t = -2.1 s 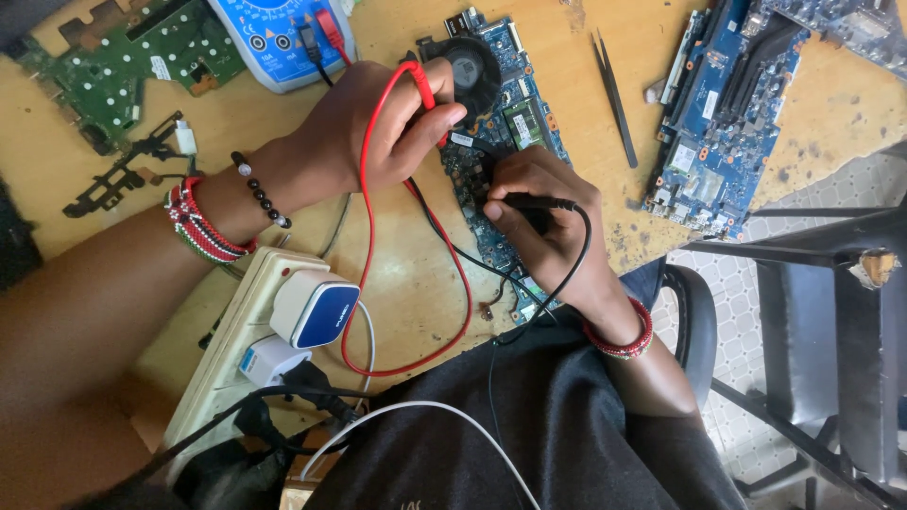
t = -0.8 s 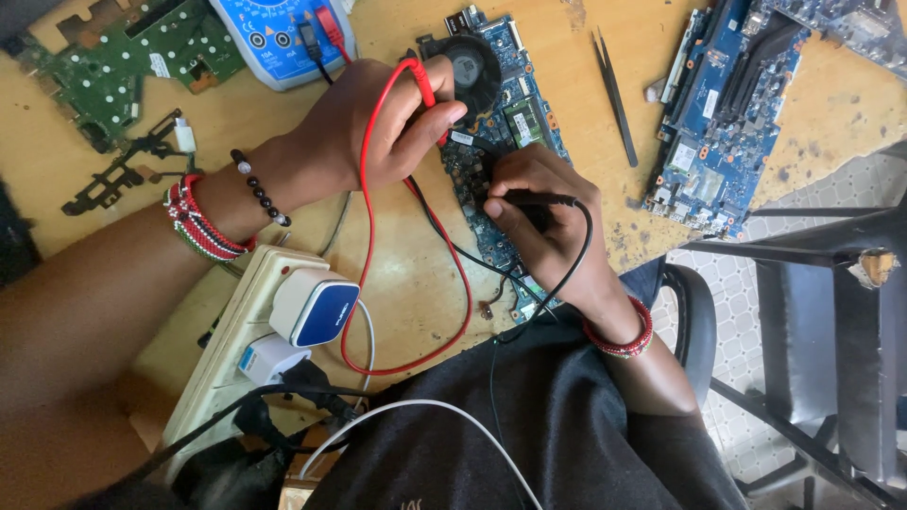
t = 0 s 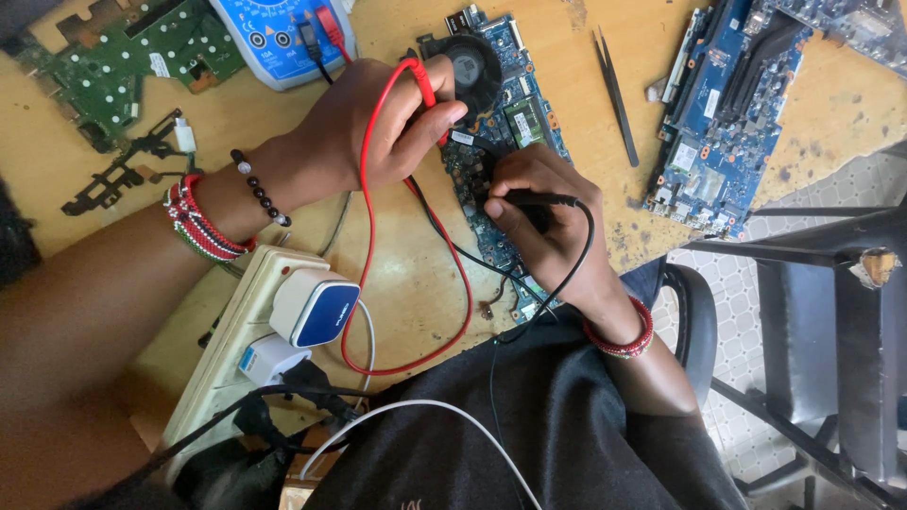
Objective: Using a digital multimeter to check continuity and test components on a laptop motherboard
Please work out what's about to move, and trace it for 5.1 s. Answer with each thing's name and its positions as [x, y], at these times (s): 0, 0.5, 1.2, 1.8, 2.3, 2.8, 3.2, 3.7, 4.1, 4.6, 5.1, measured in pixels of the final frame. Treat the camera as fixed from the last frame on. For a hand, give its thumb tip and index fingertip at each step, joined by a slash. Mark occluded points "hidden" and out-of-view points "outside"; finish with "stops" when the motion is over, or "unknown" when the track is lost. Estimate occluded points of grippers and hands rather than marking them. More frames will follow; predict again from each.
black multimeter probe: [526, 197] [526, 197] [545, 162] [546, 163] [546, 166] [562, 125] [562, 130] [559, 132] [560, 132] [559, 135] [560, 144]
right hand: [486, 196]/[492, 202] [486, 194]/[492, 201] [530, 156]/[519, 136] [525, 157]/[513, 138] [526, 158]/[515, 141] [559, 155]/[557, 105] [568, 147]/[555, 109] [568, 145]/[547, 114] [565, 148]/[548, 116] [561, 146]/[546, 113] [554, 156]/[556, 134]

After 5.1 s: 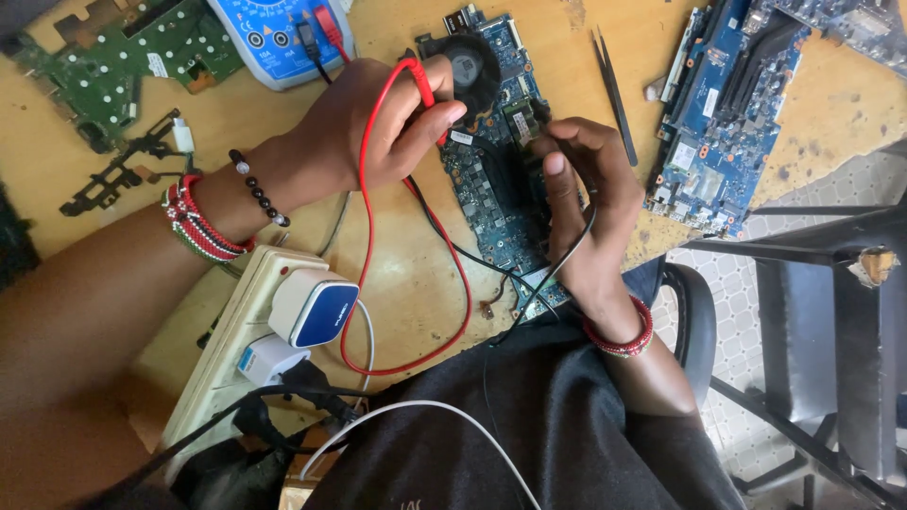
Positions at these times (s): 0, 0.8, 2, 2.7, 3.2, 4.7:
black multimeter probe: [560, 143] [515, 156] [523, 162] stops
right hand: [554, 155]/[555, 134] [529, 192]/[507, 150] [533, 192]/[515, 160] [538, 191]/[519, 160] stops

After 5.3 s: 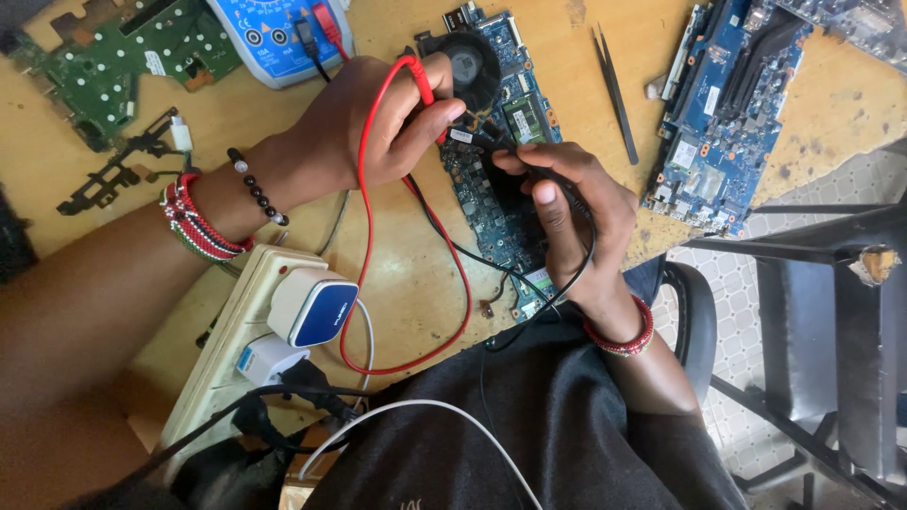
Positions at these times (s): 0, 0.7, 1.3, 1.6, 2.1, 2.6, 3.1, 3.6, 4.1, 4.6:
black multimeter probe: [529, 162] [530, 161] [530, 156] [529, 158] [557, 216] outside outside [610, 509] [679, 203] [665, 160]
right hand: [542, 186]/[524, 155] [541, 184]/[523, 153] [543, 184]/[525, 150] [542, 184]/[522, 154] [538, 218]/[548, 211] [526, 444]/[561, 450] [638, 490]/[653, 503] [608, 469]/[601, 495] [657, 174]/[647, 181] [647, 140]/[660, 141]

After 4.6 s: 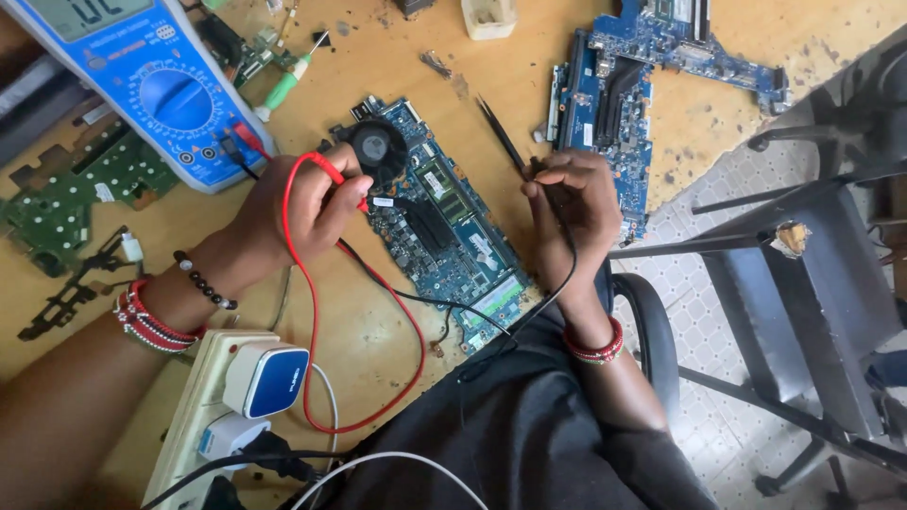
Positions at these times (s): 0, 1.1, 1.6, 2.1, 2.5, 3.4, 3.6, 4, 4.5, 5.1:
black multimeter probe: [548, 191] [533, 201] stops
right hand: [530, 179]/[540, 178] [500, 202]/[498, 200] stops

